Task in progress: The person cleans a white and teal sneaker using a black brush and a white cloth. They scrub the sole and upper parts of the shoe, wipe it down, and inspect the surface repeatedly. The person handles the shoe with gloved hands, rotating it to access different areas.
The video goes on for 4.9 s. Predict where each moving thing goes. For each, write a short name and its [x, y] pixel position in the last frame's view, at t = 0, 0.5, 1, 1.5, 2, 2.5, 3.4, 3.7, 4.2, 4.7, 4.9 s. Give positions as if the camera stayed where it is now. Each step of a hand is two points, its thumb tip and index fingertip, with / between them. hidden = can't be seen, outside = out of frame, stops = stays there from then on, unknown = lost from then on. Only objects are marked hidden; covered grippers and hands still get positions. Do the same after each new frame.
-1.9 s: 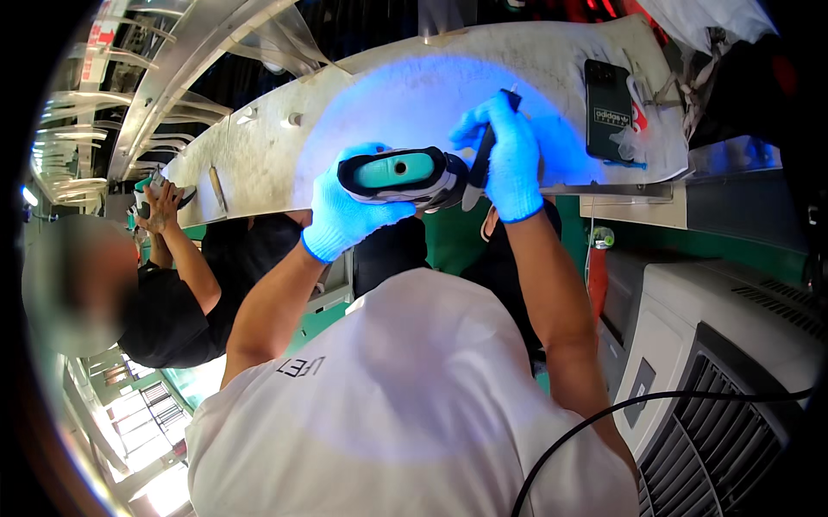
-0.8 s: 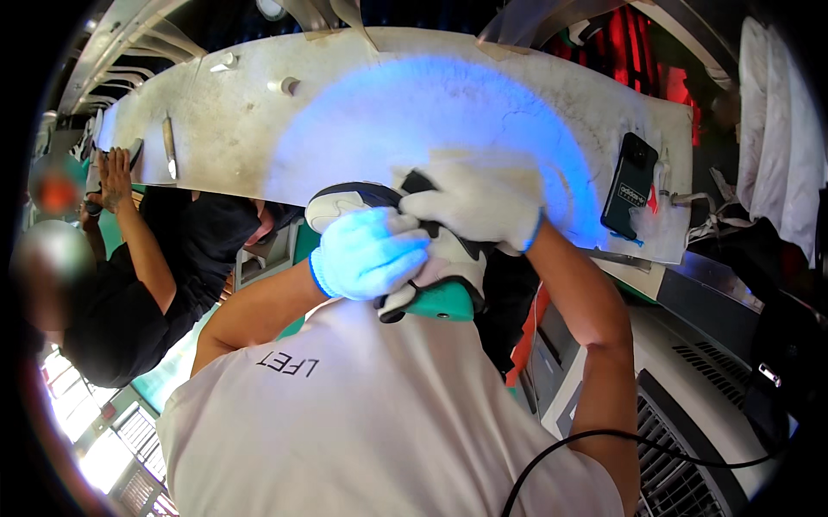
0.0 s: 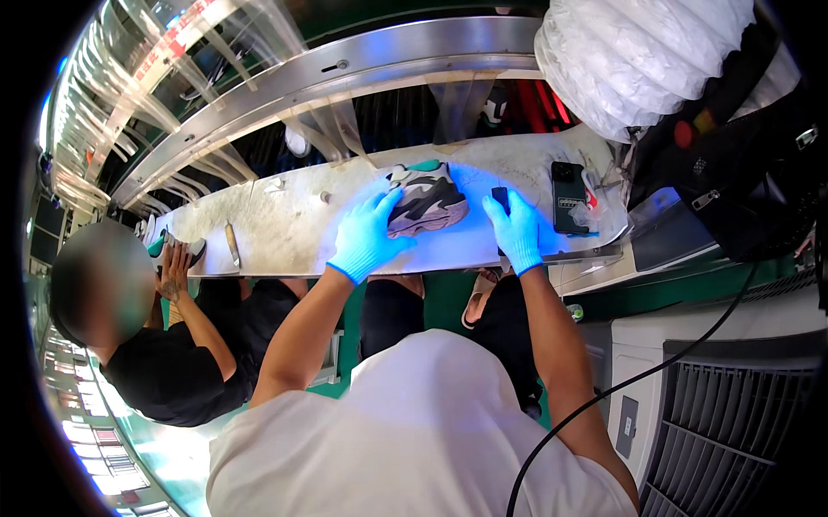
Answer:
white, black and pink sneaker on a teal last: [423, 199] [420, 192] [419, 195] [420, 196] [408, 198] outside hidden hidden hidden hidden hidden
black-handled knife: [501, 203] [469, 225] [462, 220] [499, 185] [501, 200] [499, 199] [497, 200] [496, 212] stops
white, black and pink sneaker upper on a teal last: hidden hidden hidden hidden hidden hidden hidden hidden hidden [426, 160] [426, 226]
left hand: [411, 239]/[396, 189] [404, 224]/[390, 181] [404, 229]/[388, 185] [401, 232]/[387, 182] [383, 227]/[378, 204] outside [415, 155]/[392, 115] [445, 246]/[431, 222] [453, 243]/[442, 228] [421, 229]/[390, 191] [422, 253]/[392, 203]
right hand: [486, 200]/[496, 203] [456, 229]/[469, 225] [449, 228]/[466, 225] [482, 182]/[500, 169] [494, 181]/[503, 173] [496, 185]/[506, 177] [498, 183]/[508, 177] [491, 168]/[503, 155] [494, 108]/[507, 92] [462, 143]/[453, 142] [434, 160]/[434, 128]

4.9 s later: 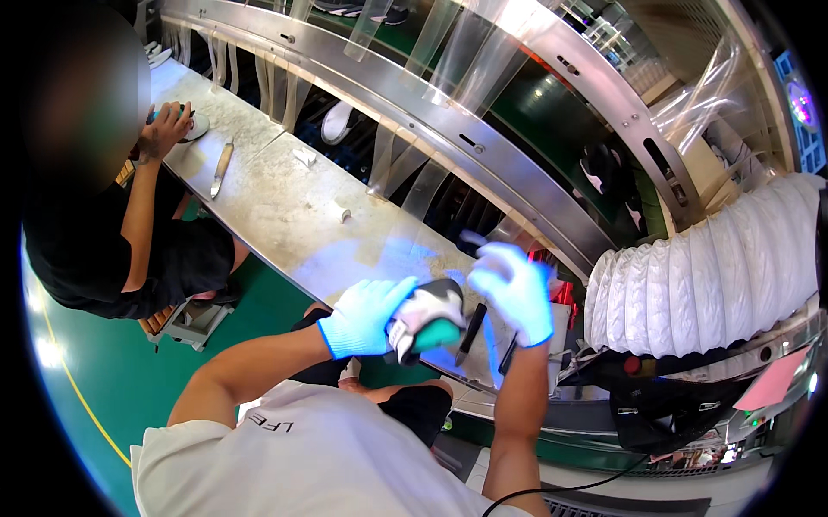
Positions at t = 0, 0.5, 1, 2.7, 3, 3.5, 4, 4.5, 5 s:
white, black and pink sneaker upper on a teal last: [426, 318] [373, 308] [370, 313] [411, 338] [411, 338] [412, 330] [424, 328] [416, 316] [405, 317]
black shoe sole with pink tread: hidden [576, 162] [421, 327] [417, 388] [417, 388] [395, 384] [394, 367] [387, 350] [382, 353]
left hand: [405, 335]/[412, 281] [379, 344]/[354, 291] [343, 380]/[356, 344] [410, 395]/[385, 385] [413, 394]/[385, 385] [395, 386]/[402, 355] [396, 389]/[406, 351] [379, 363]/[392, 327] [380, 351]/[384, 318]
right hand: [473, 278]/[486, 252] [572, 172]/[577, 167] [398, 391]/[420, 369] [403, 390]/[422, 394] [407, 388]/[425, 396] [384, 385]/[428, 361] [383, 375]/[440, 335] [368, 347]/[416, 318] [355, 350]/[411, 325]

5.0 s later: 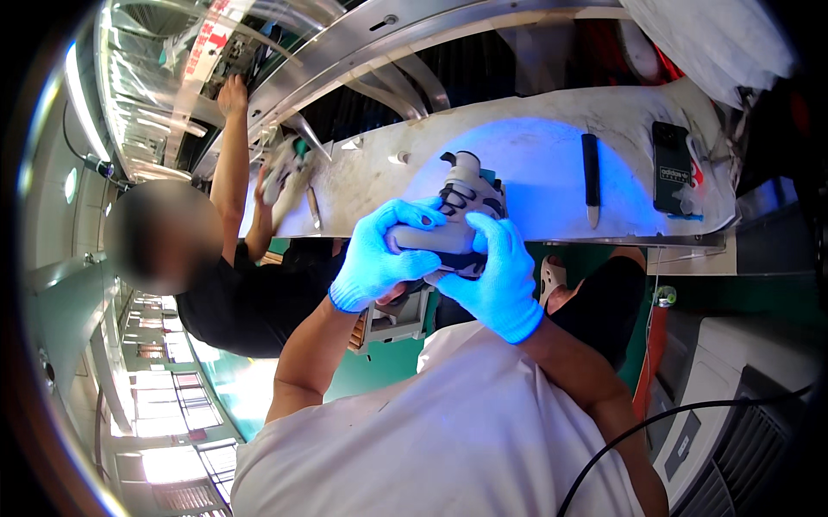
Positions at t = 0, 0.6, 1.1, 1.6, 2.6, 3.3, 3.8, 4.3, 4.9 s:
white, black and pink sneaker upper on a teal last: [457, 213] [453, 207] [451, 197] [446, 190] [453, 200] [445, 199] [458, 209] [491, 214] [512, 224]
black shoe sole with pink tread: [453, 264] [443, 257] [434, 238] [430, 229] [433, 233] [431, 237] [437, 249] [515, 237] [532, 264]
left hand: [437, 264]/[429, 228] [428, 259]/[418, 228] [418, 241]/[409, 211] [407, 236]/[405, 203] [418, 252]/[424, 203] [446, 238]/[427, 207] [440, 248]/[453, 208] [478, 266]/[469, 210] [528, 304]/[515, 273]
right hand: [434, 274]/[467, 217] [438, 268]/[460, 219] [437, 261]/[464, 204] [438, 248]/[461, 194] [448, 253]/[467, 199] [439, 249]/[461, 198] [459, 264]/[491, 194] [525, 271]/[547, 221] [509, 263]/[536, 195]

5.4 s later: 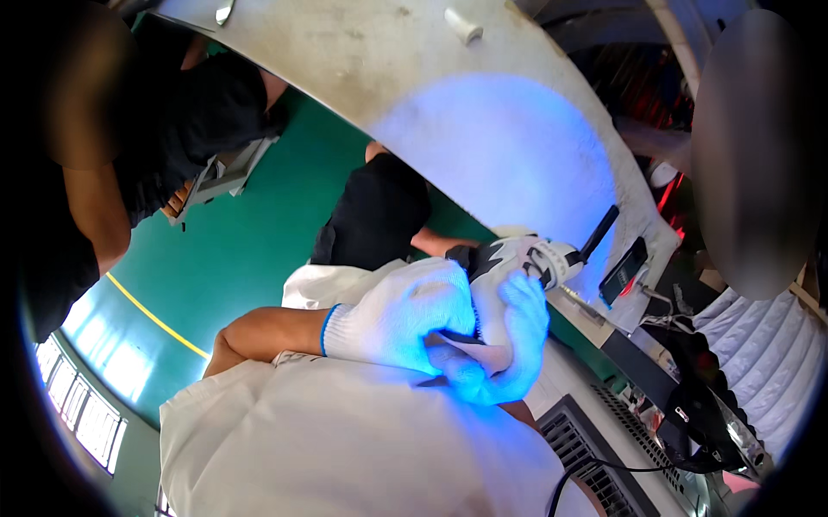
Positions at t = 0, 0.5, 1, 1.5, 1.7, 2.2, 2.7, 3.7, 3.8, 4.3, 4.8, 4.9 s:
white, black and pink sneaker upper on a teal last: [511, 271] [546, 286] [546, 303] [554, 295] [551, 286] [552, 289] [545, 269] [534, 199] [537, 196] [546, 194] [555, 187] [556, 182]
black shoe sole with pink tread: [466, 339] [534, 396] [524, 387] [526, 384] [534, 377] [520, 341] [546, 371] [505, 242] [511, 240] [526, 246] [535, 252] [542, 251]
left hand: [457, 353]/[454, 332] [545, 385]/[550, 374] [516, 391]/[540, 375] [514, 387]/[537, 366] [521, 388]/[549, 362] [494, 353]/[507, 317] [547, 369]/[570, 340] [469, 247]/[486, 204] [479, 243]/[494, 206] [500, 256]/[526, 237] [503, 250]/[540, 224] [508, 253]/[544, 224]
right hand: [431, 359]/[520, 308] [498, 383]/[539, 338] [523, 394]/[544, 367] [528, 382]/[542, 383] [528, 381]/[550, 378] [504, 380]/[570, 333] [504, 357]/[544, 328] [513, 263]/[559, 229] [512, 261]/[559, 227] [510, 256]/[558, 224] [520, 268]/[569, 230] [534, 267]/[566, 225]

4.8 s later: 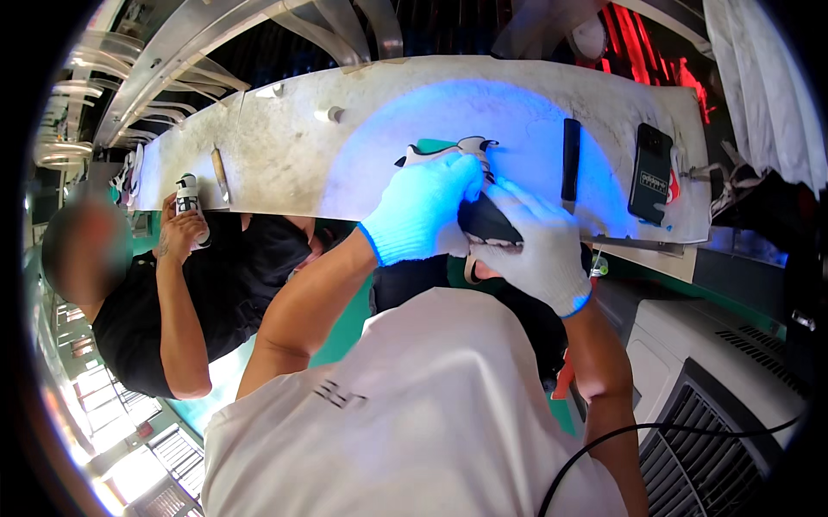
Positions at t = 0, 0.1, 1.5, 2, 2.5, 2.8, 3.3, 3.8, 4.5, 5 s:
white, black and pink sneaker upper on a teal last: [453, 159] [450, 155] [508, 202] [521, 189] [465, 113] [455, 246] [453, 264] [451, 263] [451, 266] [451, 259]
black shoe sole with pink tread: [484, 224] [488, 219] [531, 160] [543, 179] [497, 142] [455, 306] [448, 316] [441, 321] [446, 313] [446, 301]
left hand: [464, 239]/[467, 197] [466, 239]/[479, 194] [481, 225]/[484, 130] [482, 219]/[493, 128] [518, 204]/[466, 133] [463, 318]/[438, 249] [440, 323]/[432, 292] [443, 325]/[421, 301] [443, 324]/[418, 291] [458, 321]/[446, 228]
right hand: [478, 246]/[490, 183] [476, 238]/[489, 181] [548, 195]/[543, 106] [555, 181]/[548, 133] [498, 114]/[524, 99] [444, 331]/[459, 286] [452, 334]/[461, 295] [440, 334]/[458, 304] [444, 316]/[448, 307] [444, 320]/[480, 230]

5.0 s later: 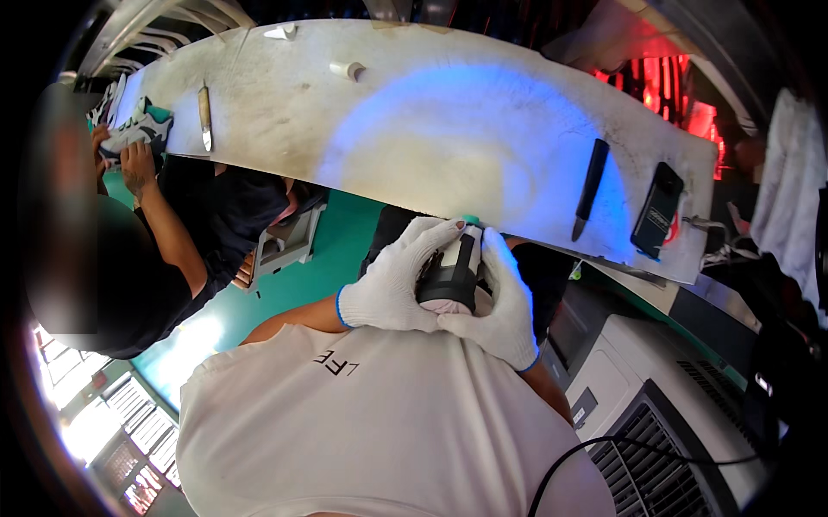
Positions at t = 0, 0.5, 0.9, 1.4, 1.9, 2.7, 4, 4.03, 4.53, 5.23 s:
black-handled knife: [590, 187] [590, 187] [590, 187] [590, 187] [590, 187] [466, 189] [422, 207] [421, 207] [507, 148] [539, 152]
white, black and pink sneaker upper on a teal last: [459, 255] [504, 276] [504, 283] [500, 282] [450, 260] [366, 210] [350, 202] [352, 202] [431, 162] [434, 164]
black shoe sole with pink tread: [448, 297] [474, 350] [464, 359] [465, 368] [439, 341] [394, 268] [373, 273] [374, 273] [449, 209] [447, 213]
left hand: [456, 318]/[461, 223] [491, 346]/[495, 266] [498, 353]/[504, 306] [491, 346]/[486, 313] [465, 332]/[418, 258] [384, 296]/[343, 195] [395, 284]/[347, 198] [396, 285]/[349, 201] [442, 231]/[420, 163] [436, 232]/[413, 172]
right hand: [442, 317]/[491, 230] [487, 386]/[550, 232] [481, 367]/[530, 252] [483, 377]/[530, 269] [501, 300]/[568, 204] [488, 121]/[477, 141] [459, 115]/[441, 161] [445, 115]/[432, 165] [529, 82]/[526, 105] [564, 91]/[550, 116]

